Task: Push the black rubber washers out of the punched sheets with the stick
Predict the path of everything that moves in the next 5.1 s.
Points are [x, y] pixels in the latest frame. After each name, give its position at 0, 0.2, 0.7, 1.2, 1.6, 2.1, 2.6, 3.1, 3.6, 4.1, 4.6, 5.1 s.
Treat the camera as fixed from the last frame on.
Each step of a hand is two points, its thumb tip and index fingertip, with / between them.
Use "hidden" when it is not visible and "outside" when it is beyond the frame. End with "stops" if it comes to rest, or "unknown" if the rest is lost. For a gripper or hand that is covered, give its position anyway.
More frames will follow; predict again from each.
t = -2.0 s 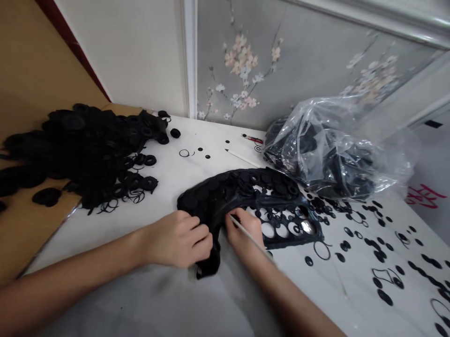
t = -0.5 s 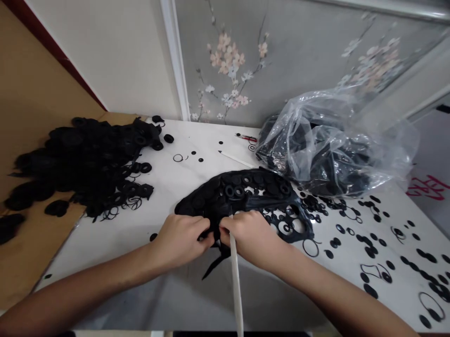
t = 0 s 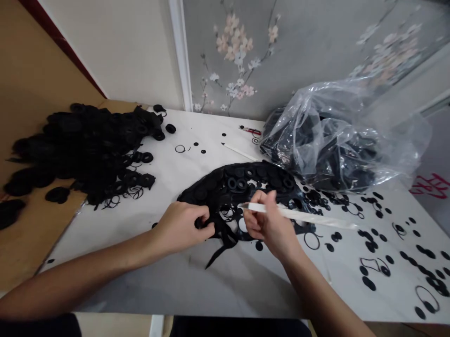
long white stick: [299, 216] [276, 234] [272, 228] [273, 232] [271, 246] [252, 282] [247, 285] [267, 230] [270, 240] [254, 266] [275, 230] [268, 224]
large punched black rubber sheet: [240, 195] [245, 196] [246, 198] [248, 198] [247, 201] [247, 200] [247, 203] [245, 202] [243, 203] [244, 207] [246, 204] [249, 198]
stack of black rubber washers: [201, 223] [200, 224] [202, 225] [203, 227] [205, 230] [205, 227] [200, 226] [201, 226] [200, 226] [199, 225] [194, 226] [157, 248]
left hand: [209, 222]/[200, 227] [209, 222]/[200, 227] [211, 223]/[202, 228] [212, 224]/[203, 229] [210, 225]/[203, 232] [213, 226]/[204, 232] [209, 227]/[200, 233] [208, 228]/[202, 232] [210, 224]/[203, 231] [211, 225]/[202, 234] [209, 225]/[206, 231] [173, 251]/[163, 249]
right hand: [270, 190]/[255, 210] [229, 224]/[232, 221] [226, 223]/[229, 224] [229, 226]/[230, 229] [228, 228]/[229, 234] [224, 229]/[222, 240] [222, 231]/[219, 240] [225, 229]/[231, 232] [227, 229]/[231, 234] [224, 228]/[223, 237] [238, 212]/[240, 220] [240, 208]/[242, 216]

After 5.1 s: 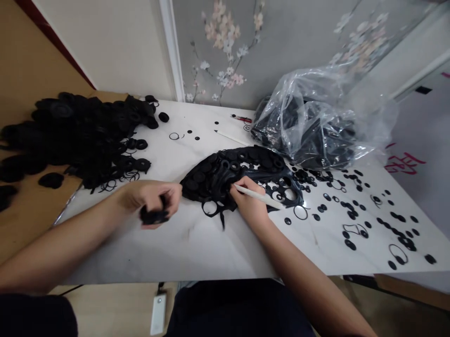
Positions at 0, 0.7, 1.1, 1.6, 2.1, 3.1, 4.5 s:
long white stick: [259, 197] [321, 226] [409, 200] outside [381, 158] outside [220, 80]
large punched black rubber sheet: [240, 174] [281, 163] [281, 163] [281, 163] [281, 163] [281, 163] [209, 107]
stack of black rubber washers: [154, 213] [237, 180] [329, 156] [393, 103] [315, 105] [336, 62] hidden
left hand: [169, 214]/[160, 215] [251, 182]/[243, 185] [332, 171]/[348, 138] [435, 124]/[397, 96] [297, 86]/[331, 103] [351, 54]/[347, 60] [184, 125]/[180, 127]
right hand: [233, 185]/[235, 192] [259, 184]/[252, 177] [347, 159]/[349, 166] [417, 120]/[415, 100] [313, 134]/[336, 75] outside/[426, 89] [216, 71]/[218, 78]

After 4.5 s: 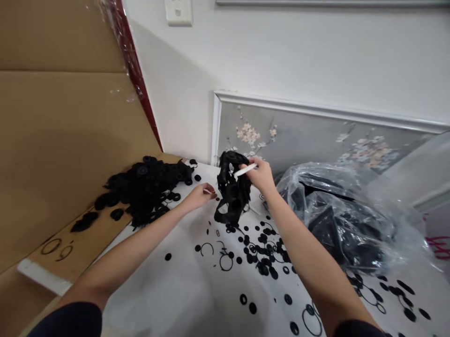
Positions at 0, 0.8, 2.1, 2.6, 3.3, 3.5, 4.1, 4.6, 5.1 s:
long white stick: [245, 170] [221, 205] [328, 336] [360, 303] [307, 280] [297, 290] [293, 276] [293, 274] [300, 311]
large punched black rubber sheet: [233, 189] [226, 179] [235, 183] stops
crumpled black rubber sheet: hidden [150, 154] [269, 253] [278, 273] [274, 270] [277, 269] [274, 266] stops
left hand: [214, 194]/[211, 193] [150, 140]/[153, 143] [234, 255]/[247, 254] [250, 266]/[246, 248] [246, 270]/[255, 272] [251, 269]/[256, 256] [253, 274]/[257, 249] [253, 275]/[259, 251] [253, 274]/[259, 245]
right hand: [242, 167]/[244, 167] [217, 200]/[221, 185] [303, 292]/[296, 287] [326, 269]/[301, 262] [269, 261]/[270, 263] [262, 271]/[261, 265] [260, 271]/[256, 266] [259, 272]/[255, 268] [259, 280]/[254, 274]

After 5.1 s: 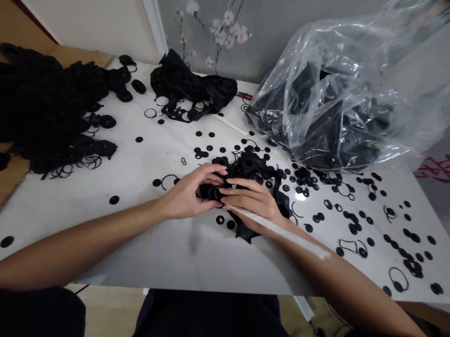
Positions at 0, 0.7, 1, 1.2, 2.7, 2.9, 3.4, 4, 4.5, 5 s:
long white stick: [276, 229] [277, 248] [331, 202] [317, 181] [277, 209] [283, 205] [289, 210] [288, 202] [289, 227] [321, 249]
left hand: [220, 203]/[228, 170] [221, 207]/[229, 169] [221, 205]/[230, 187] [217, 199]/[218, 203] [206, 173]/[220, 160] [216, 208]/[225, 199] [226, 205]/[229, 182] [225, 206]/[232, 186] [226, 204]/[228, 188] [225, 217]/[228, 204]
right hand: [229, 208]/[221, 203] [232, 201]/[221, 203] [266, 173]/[261, 167] [264, 174]/[260, 170] [230, 205]/[224, 201] [235, 200]/[228, 196] [241, 200]/[241, 191] [237, 199]/[235, 194] [235, 208]/[227, 202] [261, 191]/[257, 187]

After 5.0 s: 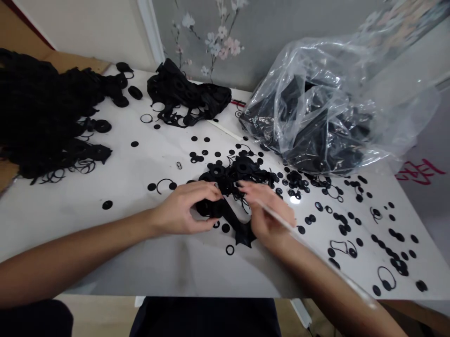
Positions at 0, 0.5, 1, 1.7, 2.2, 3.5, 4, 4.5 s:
long white stick: [309, 248] [317, 195] [287, 231] [302, 212] [283, 203] [309, 251] [305, 182] [267, 245]
left hand: [220, 220]/[223, 208] [203, 213]/[213, 203] [218, 197]/[225, 191] [218, 203]/[224, 189] [218, 208]/[223, 193] [217, 213]/[221, 199] [210, 201]/[217, 195] [209, 200]/[215, 200]
right hand: [254, 194]/[249, 190] [258, 185]/[254, 181] [229, 220]/[220, 213] [242, 200]/[235, 194] [233, 205]/[228, 201] [247, 194]/[238, 191] [251, 189]/[246, 188] [221, 211]/[228, 207]

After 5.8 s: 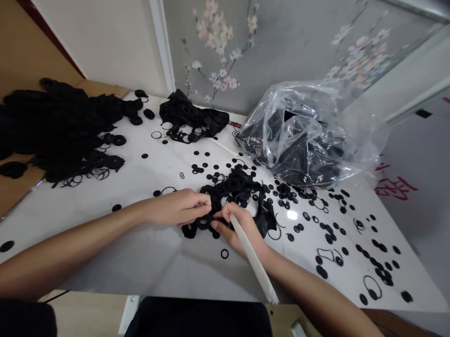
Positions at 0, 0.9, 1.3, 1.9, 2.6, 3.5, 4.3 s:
long white stick: [252, 257] [256, 260] [242, 243] [243, 247] [270, 217] [269, 243] [289, 204]
left hand: [212, 209]/[201, 219] [199, 192]/[206, 181] [205, 194]/[214, 194] [216, 191]/[220, 195] [215, 205]/[224, 191] [219, 212]/[223, 199] [212, 203]/[213, 191]
right hand: [216, 223]/[231, 225] [223, 215]/[241, 220] [221, 209]/[238, 210] [221, 208]/[234, 206] [226, 207]/[223, 204] [224, 215]/[218, 216] [246, 192]/[246, 194]

